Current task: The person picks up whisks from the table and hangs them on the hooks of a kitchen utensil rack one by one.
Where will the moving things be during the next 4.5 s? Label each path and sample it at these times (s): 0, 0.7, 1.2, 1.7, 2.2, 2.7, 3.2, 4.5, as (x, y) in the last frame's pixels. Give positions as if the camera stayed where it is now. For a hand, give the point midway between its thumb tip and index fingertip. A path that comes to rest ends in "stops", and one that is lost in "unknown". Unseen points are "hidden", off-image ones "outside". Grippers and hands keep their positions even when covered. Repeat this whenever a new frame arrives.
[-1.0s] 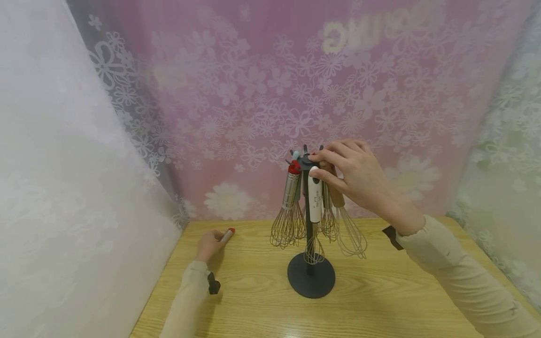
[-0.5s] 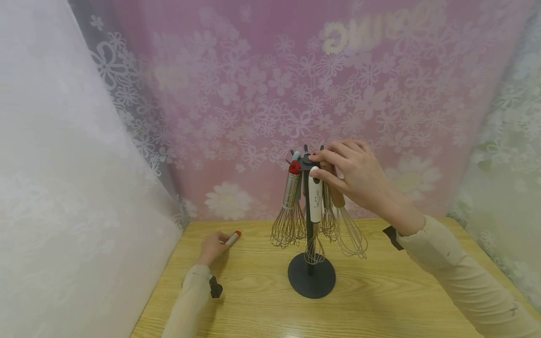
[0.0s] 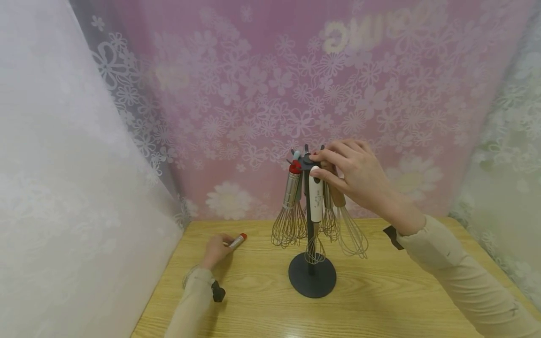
steel whisk with red cap: (224, 253) (224, 254) (225, 256) (229, 255) (236, 247) (240, 237) (242, 231) (253, 229)
left hand: (240, 244) (243, 243) (248, 246) (255, 243) (256, 236) (256, 226) (256, 220) (261, 208)

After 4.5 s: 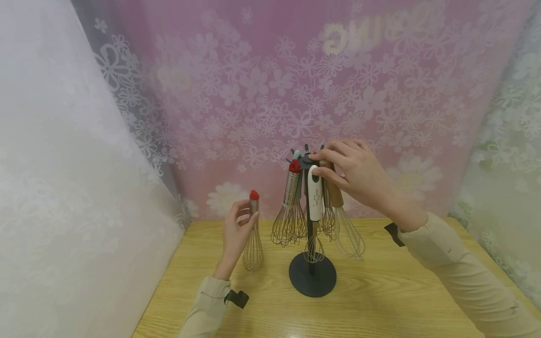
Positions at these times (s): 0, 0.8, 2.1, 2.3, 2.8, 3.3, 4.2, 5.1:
steel whisk with red cap: (254, 228) (257, 222) (268, 213) (271, 211) (280, 211) (280, 210) (281, 211) (293, 210)
left hand: (261, 207) (264, 200) (276, 189) (279, 186) (291, 185) (293, 184) (297, 189) (304, 188)

